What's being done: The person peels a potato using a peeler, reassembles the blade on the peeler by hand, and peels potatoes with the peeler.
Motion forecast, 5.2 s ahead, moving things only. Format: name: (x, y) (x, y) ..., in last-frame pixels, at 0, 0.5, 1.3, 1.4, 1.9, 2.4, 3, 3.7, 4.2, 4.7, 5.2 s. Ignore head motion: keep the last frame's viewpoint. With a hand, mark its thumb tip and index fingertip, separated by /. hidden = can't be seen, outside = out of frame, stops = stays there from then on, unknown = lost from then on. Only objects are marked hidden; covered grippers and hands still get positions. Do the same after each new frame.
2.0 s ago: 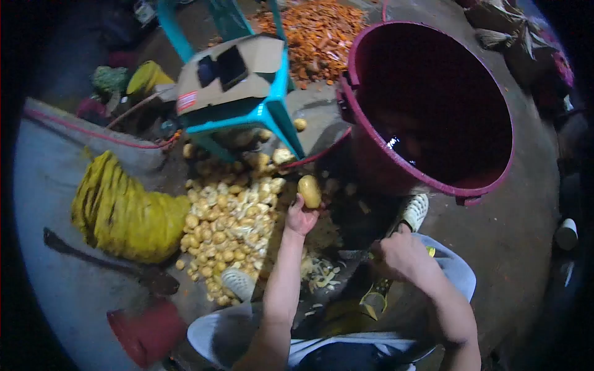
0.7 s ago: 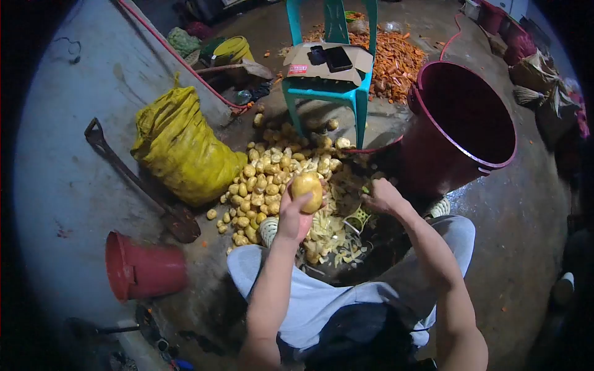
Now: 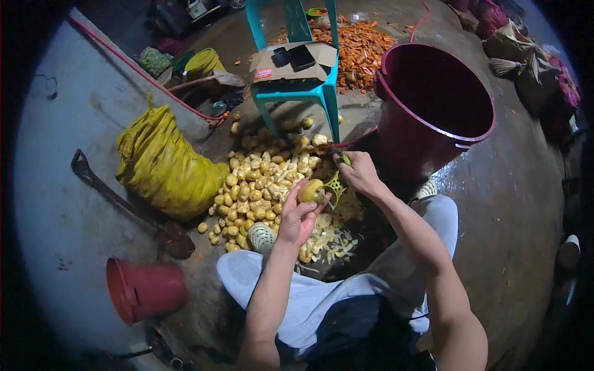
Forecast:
large oval potato: (311, 192) (318, 196) (320, 201) (320, 197) (323, 194) (323, 195) (317, 202) (316, 200) (314, 193) (317, 197) (323, 196)
green plastic peeler: (337, 182) (335, 183) (347, 163) (337, 177) (331, 182) (333, 185) (346, 164) (349, 164) (330, 187) (351, 164) (333, 184)
small yellow-handled knife: (343, 158) (340, 155) (358, 137) (344, 146) (338, 151) (339, 151) (360, 136) (360, 137) (336, 153) (362, 138) (341, 151)
left hand: (313, 206)/(308, 181) (322, 210)/(321, 186) (309, 223)/(322, 186) (314, 214)/(323, 184) (318, 212)/(319, 182) (321, 217)/(321, 181) (306, 224)/(316, 182) (302, 219)/(315, 180) (310, 214)/(313, 176) (307, 214)/(318, 180) (312, 210)/(318, 184)
right hand: (338, 164)/(340, 162) (338, 161)/(341, 158) (353, 144)/(355, 141) (344, 152)/(344, 147) (338, 157)/(339, 148) (341, 156)/(338, 145) (353, 144)/(356, 142) (353, 144)/(355, 145) (340, 157)/(343, 151) (354, 148)/(357, 144) (342, 158)/(348, 153)

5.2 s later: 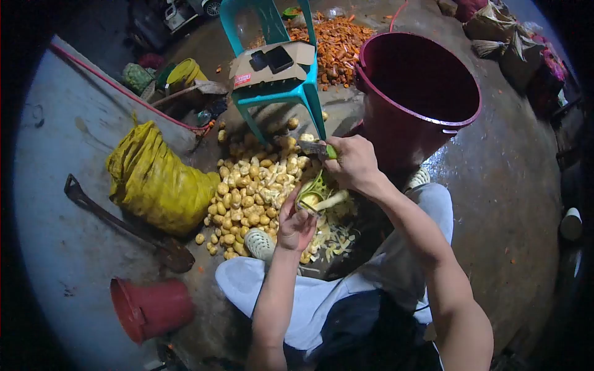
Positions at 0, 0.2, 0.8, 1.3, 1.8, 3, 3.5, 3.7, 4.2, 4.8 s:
large oval potato: (310, 198) (317, 198) (311, 201) (317, 203) (311, 203) (306, 202) (316, 205) (318, 207) (307, 207) (307, 204)
green plastic peeler: (318, 185) (322, 185) (329, 175) (331, 171) (323, 187) (335, 160) (325, 186) (338, 165) (340, 160) (333, 167)
small yellow-handled knife: (323, 150) (324, 152) (338, 140) (338, 138) (329, 150) (344, 129) (332, 147) (346, 132) (350, 126) (342, 133)
left hand: (299, 213)/(304, 186) (315, 220)/(313, 183) (303, 220)/(311, 183) (315, 225)/(312, 184) (303, 223)/(308, 180) (296, 225)/(302, 179) (315, 231)/(314, 183) (317, 235)/(316, 186) (302, 233)/(304, 183) (299, 227)/(307, 181)
right hand: (325, 157)/(330, 152) (329, 156)/(334, 149) (335, 149)/(338, 144) (335, 144)/(339, 140) (330, 156)/(333, 148) (338, 139)/(340, 135) (329, 158)/(335, 151) (348, 140)/(349, 136) (340, 138)/(345, 136) (336, 143)/(341, 139)

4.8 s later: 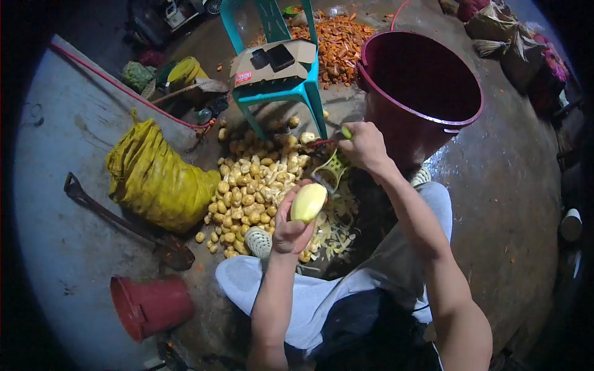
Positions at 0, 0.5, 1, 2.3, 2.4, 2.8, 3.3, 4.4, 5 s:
large oval potato: (308, 203) (310, 202) (309, 200) (309, 205) (310, 203) (313, 203) (307, 204) (297, 194) (303, 201)
green plastic peeler: (334, 165) (328, 183) (336, 159) (344, 154) (329, 174) (322, 193) (337, 163) (320, 183) (333, 165)
small yellow-handled knife: (343, 132) (333, 143) (348, 127) (356, 122) (341, 136) (324, 153) (347, 128) (336, 143) (350, 132)
left hand: (301, 226)/(308, 180) (311, 225)/(308, 180) (300, 224)/(308, 180) (295, 232)/(312, 186) (297, 225)/(311, 182) (312, 229)/(308, 182) (296, 228)/(302, 179) (285, 214)/(297, 186) (286, 226)/(308, 185)
right hand: (338, 141)/(343, 137) (332, 154)/(334, 144) (341, 137)/(345, 135) (346, 136)/(347, 134) (334, 149)/(338, 141) (325, 161)/(328, 151) (337, 140)/(341, 139) (327, 147)/(333, 151) (338, 140)/(339, 136)

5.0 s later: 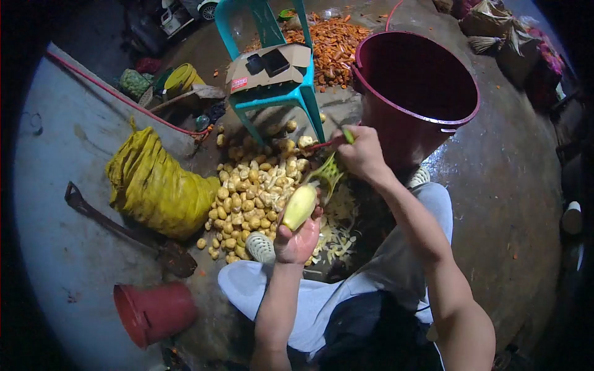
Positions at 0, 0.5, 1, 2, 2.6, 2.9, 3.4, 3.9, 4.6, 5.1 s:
large oval potato: (300, 207) (309, 213) (301, 216) (300, 208) (293, 200) (295, 218) (308, 221) (295, 217) (304, 217) (308, 218)
green plastic peeler: (329, 170) (320, 197) (336, 165) (332, 167) (331, 163) (311, 200) (319, 200) (330, 180) (329, 169) (330, 177)
small yellow-handled knife: (345, 135) (326, 155) (347, 131) (345, 130) (347, 128) (322, 166) (321, 162) (337, 140) (344, 134) (336, 139)
left hand: (283, 233)/(305, 190) (305, 240)/(306, 190) (285, 245)/(299, 189) (283, 233)/(300, 189) (274, 211)/(289, 186) (282, 204)/(287, 205) (291, 207)/(294, 208) (286, 204)/(284, 197) (290, 200)/(302, 205) (295, 204)/(305, 206)
right hand: (333, 144)/(335, 141) (325, 166)/(329, 155) (336, 142)/(339, 139) (337, 140)/(340, 136) (338, 130)/(346, 139) (311, 168)/(323, 164) (319, 172)/(324, 162) (328, 151)/(333, 149) (333, 139)/(340, 143) (326, 150)/(330, 146)

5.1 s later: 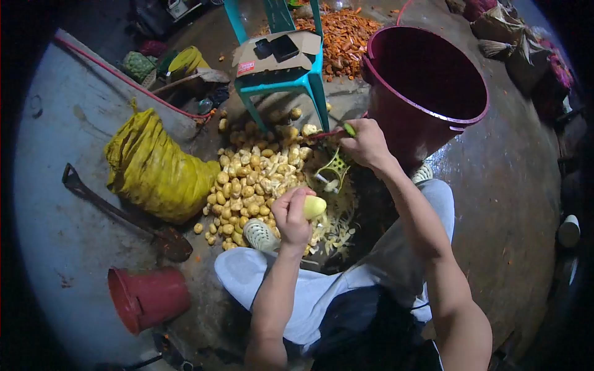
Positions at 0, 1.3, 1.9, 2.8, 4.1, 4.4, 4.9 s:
large oval potato: (313, 207) (316, 206) (307, 205) (294, 197) hidden hidden hidden
green plastic peeler: (337, 166) (329, 191) (323, 186) (352, 153) (383, 159) (321, 162) (252, 171)
small yellow-handled knife: (345, 127) (330, 147) (334, 151) (369, 118) (385, 133) (367, 143) (303, 196)
left hand: (300, 192)/(310, 195) (300, 190)/(310, 193) (296, 192)/(309, 192) (273, 186)/(310, 186) (390, 176)/(379, 141) (329, 177)/(329, 172) (246, 164)/(263, 166)
right hand: (335, 138)/(339, 135) (326, 158)/(332, 147) (329, 143)/(336, 146) (359, 117)/(366, 129) (390, 145)/(396, 140) (354, 132)/(360, 131) (296, 184)/(292, 183)

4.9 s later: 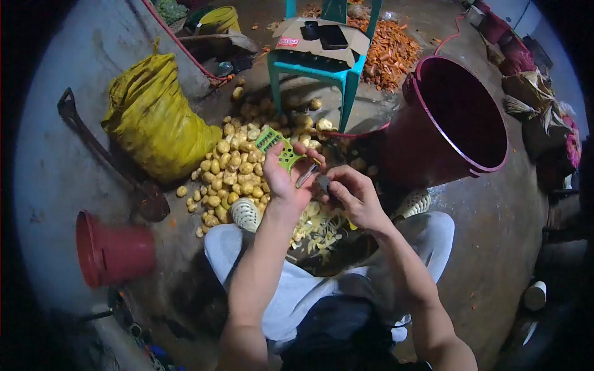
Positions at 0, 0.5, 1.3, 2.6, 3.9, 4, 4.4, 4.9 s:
green plastic peeler: (283, 152) (293, 158) (290, 161) stops
left hand: (279, 142)/(298, 151) (287, 148)/(306, 153) (285, 150)/(301, 154) (284, 153)/(302, 157) (286, 153)/(304, 156) (286, 154)/(304, 157) (286, 153)/(305, 156) (281, 154)/(300, 156)
right hand: (331, 182)/(324, 179) (328, 175)/(323, 177) (328, 172)/(330, 175) (329, 172)/(331, 174) (322, 180)/(326, 184) (327, 175)/(329, 179) (321, 182)/(325, 184) (327, 169)/(331, 171)

